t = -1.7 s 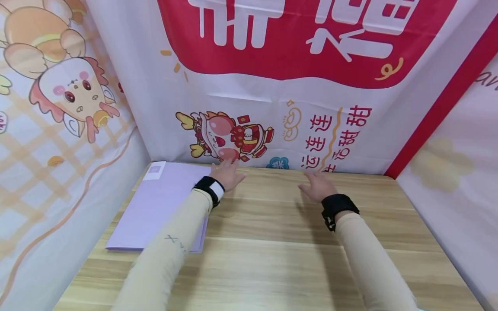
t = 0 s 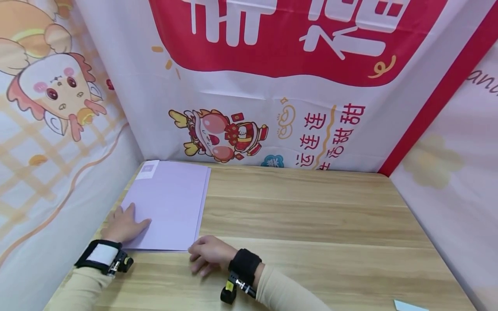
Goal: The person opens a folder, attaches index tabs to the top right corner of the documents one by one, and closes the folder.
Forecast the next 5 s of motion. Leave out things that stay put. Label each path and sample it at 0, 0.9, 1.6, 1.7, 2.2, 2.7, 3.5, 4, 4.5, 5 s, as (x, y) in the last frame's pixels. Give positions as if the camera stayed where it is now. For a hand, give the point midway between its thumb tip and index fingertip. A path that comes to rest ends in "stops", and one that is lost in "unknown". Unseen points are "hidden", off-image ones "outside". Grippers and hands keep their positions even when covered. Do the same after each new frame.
lilac folder with documents: (167, 205) (168, 205) (174, 204) (176, 205) (203, 211) (246, 218) (289, 223) (285, 224) (266, 225) (269, 229)
left hand: (138, 212) (137, 211) (143, 211) (146, 212) (172, 223) (209, 236) (250, 246) (262, 249) (245, 265) unknown
right hand: (186, 250) (185, 247) (188, 242) (191, 243) (224, 251) (278, 267) (316, 250) (263, 242) (217, 245) (191, 258)

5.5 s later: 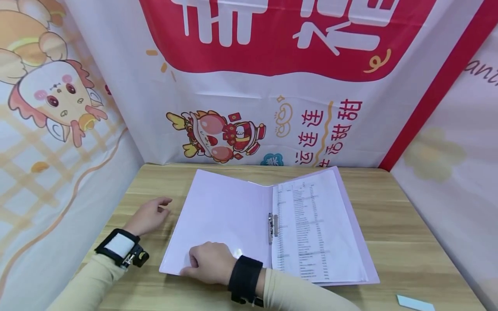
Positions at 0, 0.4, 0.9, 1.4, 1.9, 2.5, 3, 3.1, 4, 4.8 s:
left hand: (168, 204) (189, 215) (193, 226) (192, 226) (197, 229) (211, 221) (215, 219) (215, 220) (224, 222) unknown
right hand: (186, 271) (187, 277) (202, 251) (245, 219) (271, 215) (282, 218) (283, 219) (283, 219) (282, 218) (268, 220)

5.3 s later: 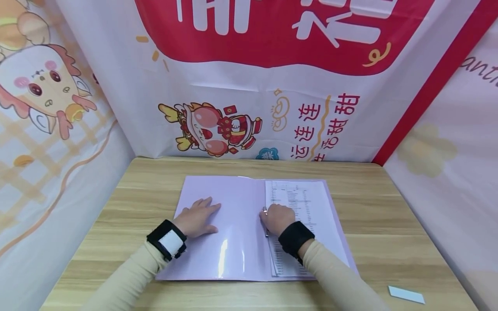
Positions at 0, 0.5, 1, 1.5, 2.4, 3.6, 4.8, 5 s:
lilac folder with documents: (257, 227) (253, 238) (250, 243) (248, 243) stops
light blue index tab pad: (406, 295) (406, 295) (406, 295) (406, 295) (406, 295) (405, 295) (392, 271) (383, 263)
left hand: (216, 217) (208, 227) (210, 229) (240, 227) (300, 288) stops
right hand: (264, 216) (258, 227) (254, 234) (260, 227) (371, 258) (399, 298) (385, 278) (377, 268)

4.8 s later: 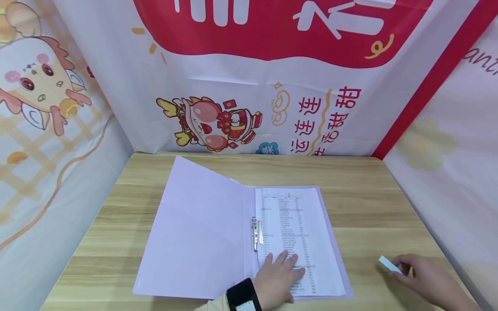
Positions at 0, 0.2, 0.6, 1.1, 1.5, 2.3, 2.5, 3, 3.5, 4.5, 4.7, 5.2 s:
light blue index tab pad: (391, 265) (383, 258) (359, 245) (318, 244) (297, 244) (290, 245) (290, 245) (290, 242) (289, 242) (291, 253) (286, 251) (286, 253)
left hand: (298, 287) (298, 284) (299, 265) (295, 242) (287, 242) (276, 243) (275, 243) (274, 241) (275, 240) (279, 244) (283, 249) (284, 251)
right hand: (385, 272) (376, 263) (353, 249) (310, 247) (292, 247) (291, 243) (291, 243) (293, 246) (295, 247) (289, 243) stops

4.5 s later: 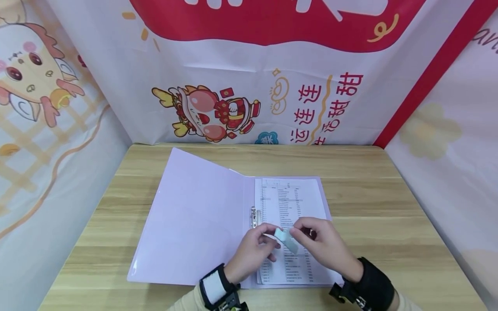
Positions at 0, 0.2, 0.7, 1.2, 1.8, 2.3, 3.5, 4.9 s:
light blue index tab pad: (289, 244) (283, 242) (283, 244) (284, 244) (281, 244) (288, 260) (296, 291) (293, 299)
single light blue index tab: hidden hidden (280, 235) (285, 235) (299, 231) (309, 224) (308, 227) (321, 200)
left hand: (277, 235) (281, 240) (282, 242) (278, 243) (278, 246) (290, 263) (290, 295) (298, 242)
right hand: (287, 234) (285, 233) (287, 233) (294, 234) (310, 227) (320, 221) (317, 224) (331, 200)

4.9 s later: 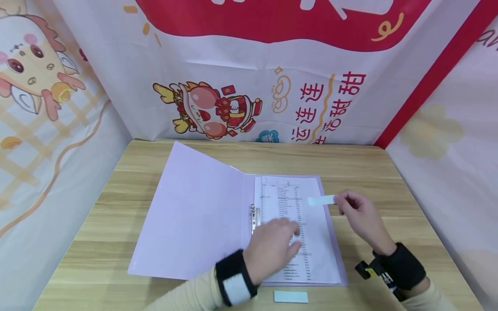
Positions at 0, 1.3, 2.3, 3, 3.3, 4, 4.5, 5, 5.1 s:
single light blue index tab: (321, 200) (321, 183) (322, 185) (321, 187) (319, 187) (317, 185) hidden hidden hidden
left hand: (298, 241) (304, 194) (309, 198) (306, 200) stops
right hand: (332, 201) (327, 183) (327, 184) (325, 185) (324, 187) (314, 186) (313, 188) (316, 187) (318, 187)

